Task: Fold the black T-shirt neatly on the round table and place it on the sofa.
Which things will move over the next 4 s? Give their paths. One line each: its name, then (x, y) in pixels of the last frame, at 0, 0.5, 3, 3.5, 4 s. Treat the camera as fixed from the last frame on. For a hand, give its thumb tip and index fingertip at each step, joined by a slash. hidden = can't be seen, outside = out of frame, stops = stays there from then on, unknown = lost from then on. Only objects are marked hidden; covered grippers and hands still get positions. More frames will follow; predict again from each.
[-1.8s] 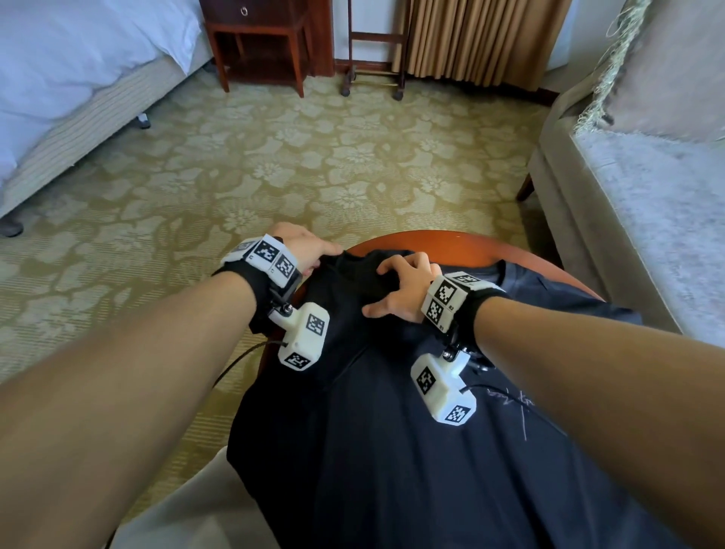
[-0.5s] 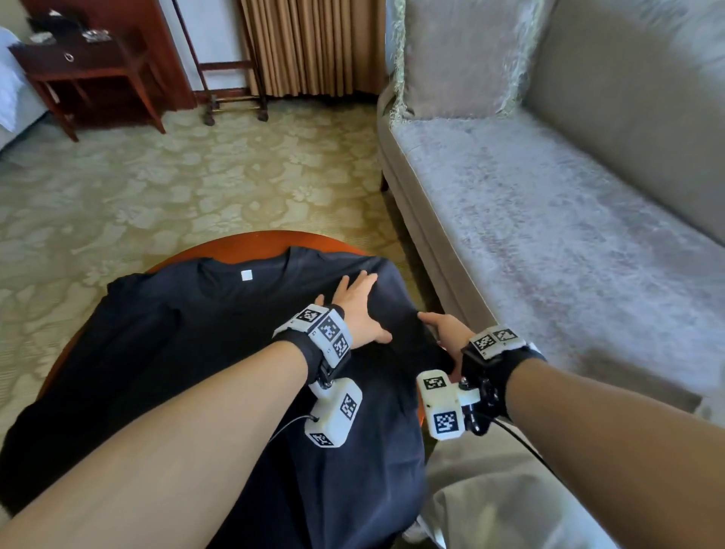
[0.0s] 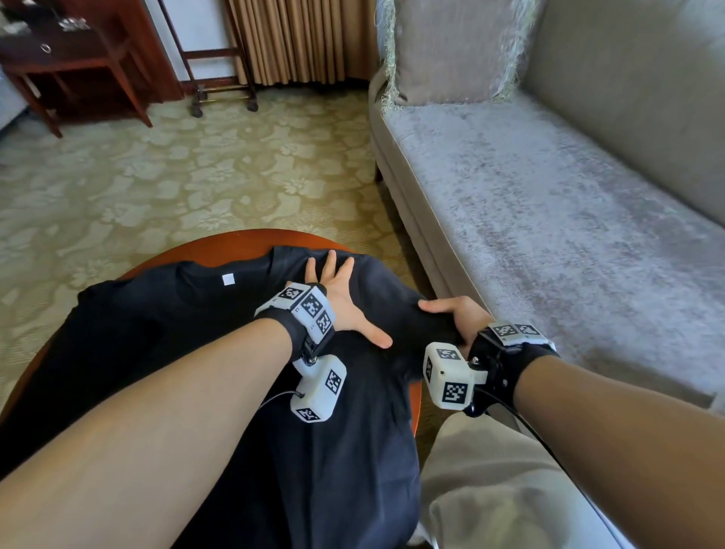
black T-shirt: (238, 379) (229, 392) (247, 391) (217, 346) (190, 492)
left hand: (388, 344)/(350, 258) (360, 264)/(360, 265) (95, 288)/(83, 272) (14, 210)/outside outside
right hand: (410, 322)/(411, 330) (394, 276)/(407, 269) unknown

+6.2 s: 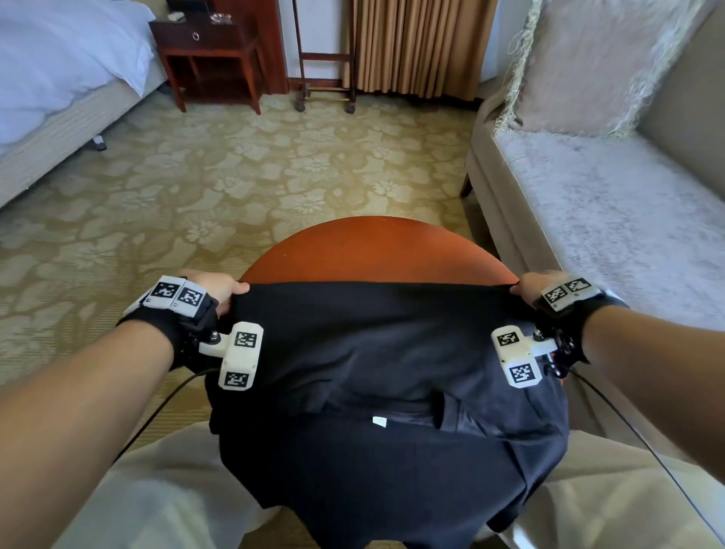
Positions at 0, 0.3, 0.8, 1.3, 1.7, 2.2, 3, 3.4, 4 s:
black T-shirt: (387, 402) (388, 383) (387, 379) (384, 384) (386, 392) (388, 397) (390, 417) (396, 396) (400, 353)
left hand: (245, 290)/(234, 305) (262, 251)/(251, 266) (326, 310)/(310, 297) (316, 362)/(326, 318) (317, 398)/(317, 389) (256, 411)/(253, 422) (189, 431)/(158, 509) (144, 377)/(158, 371) (190, 302)/(187, 289)
right hand: (511, 291)/(518, 288) (504, 262)/(513, 262) (433, 290)/(449, 294) (452, 377)/(444, 367) (474, 399)/(485, 408) (539, 465)/(545, 469) (616, 480)/(637, 515) (666, 416)/(658, 423) (618, 318)/(603, 326)

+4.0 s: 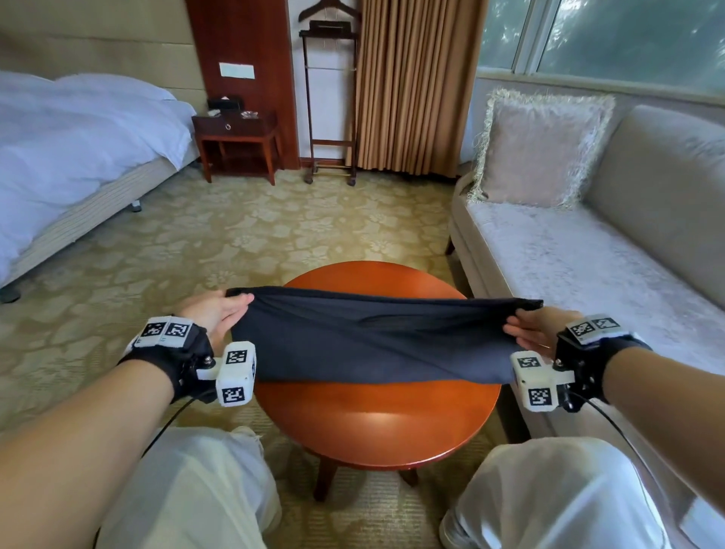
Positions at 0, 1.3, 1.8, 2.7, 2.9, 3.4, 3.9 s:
black T-shirt: (379, 337) (371, 328) (375, 323) (377, 333) (376, 334) (359, 324) (353, 336)
left hand: (246, 301)/(240, 296) (272, 282)/(269, 288) (274, 324)/(259, 325) (267, 330)/(254, 326) (307, 321)/(300, 310) (318, 361)/(313, 334) (298, 369)/(279, 354)
right hand: (519, 315)/(509, 320) (484, 285)/(494, 301) (480, 319)/(493, 334) (491, 337)/(513, 341) (449, 329)/(468, 308) (427, 322)/(446, 293) (366, 368)/(386, 332)

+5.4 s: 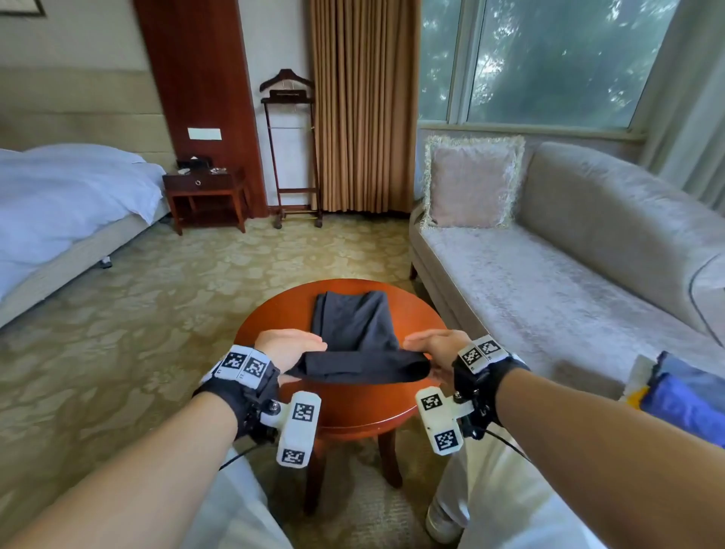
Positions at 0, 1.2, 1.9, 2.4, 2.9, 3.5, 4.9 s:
black T-shirt: (357, 340) (356, 327) (352, 327) (352, 329) (353, 320) (353, 336) (351, 335)
left hand: (326, 347)/(324, 341) (325, 296)/(322, 290) (326, 292)/(316, 295) (328, 295)/(321, 302) (328, 338)/(313, 340) (323, 365)/(303, 348) (323, 348)/(291, 337)
right hand: (406, 349)/(404, 344) (389, 293)/(400, 304) (371, 289)/(382, 295) (373, 295)/(389, 303) (388, 330)/(399, 339) (397, 355)/(411, 358) (389, 348)/(406, 343)

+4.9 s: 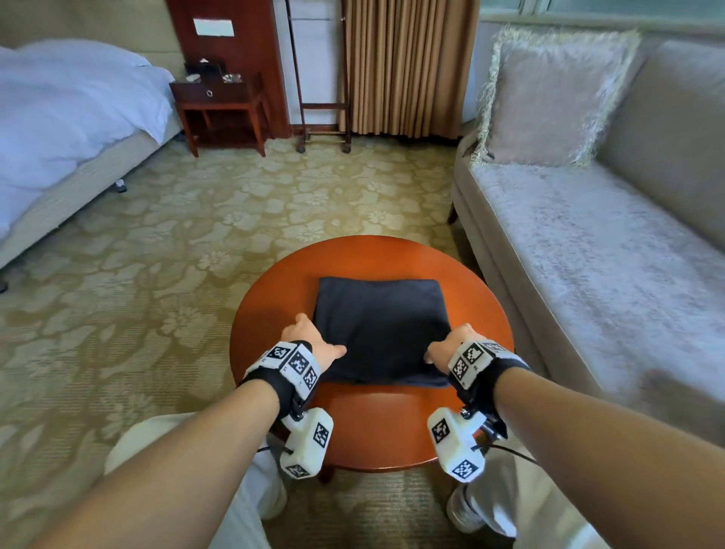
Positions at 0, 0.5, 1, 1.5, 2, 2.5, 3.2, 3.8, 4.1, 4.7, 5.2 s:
black T-shirt: (381, 331) (385, 356) (392, 368) (386, 357) (388, 359) (386, 358) (393, 347) (386, 354) stops
left hand: (343, 347)/(303, 325) (346, 367)/(311, 355) (356, 393)/(317, 371) (340, 359)/(317, 328) (306, 359)/(332, 335) (324, 388)/(333, 348) (332, 341)/(327, 346) (323, 322)/(306, 346) (355, 367)/(333, 334) (343, 357)/(314, 306) (362, 326)/(361, 312)
right hand: (432, 356)/(454, 345) (442, 376)/(445, 378) (444, 408)/(451, 409) (459, 376)/(457, 340) (474, 374)/(447, 365) (446, 388)/(440, 377) (453, 331)/(451, 340) (453, 333)/(456, 355) (451, 332)/(458, 353) (446, 332)/(463, 345) (401, 348)/(418, 322)

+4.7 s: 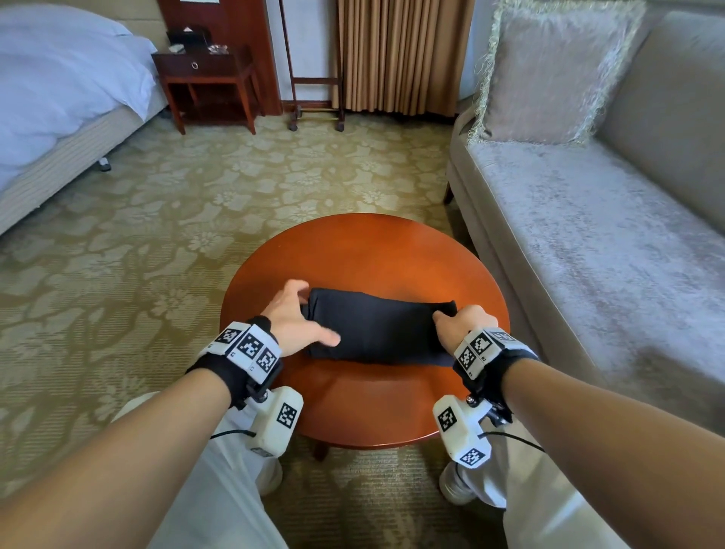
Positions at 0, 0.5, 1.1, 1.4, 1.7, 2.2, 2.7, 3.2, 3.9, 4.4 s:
black T-shirt: (379, 327) (380, 329) (386, 343) (391, 345) (388, 351) (397, 287) (468, 233) (697, 186) outside outside
left hand: (336, 336)/(306, 285) (355, 305)/(355, 291) (377, 332)/(336, 338) (386, 335)/(348, 323) (385, 351)/(352, 340) (393, 292)/(391, 291) (453, 242)/(450, 245) (648, 171)/(628, 182) outside outside
right hand: (441, 310)/(457, 323) (395, 327)/(412, 301) (428, 323)/(467, 313) (410, 327)/(428, 340) (403, 334)/(418, 338) (424, 270)/(422, 272) (495, 160)/(497, 213) outside outside outside

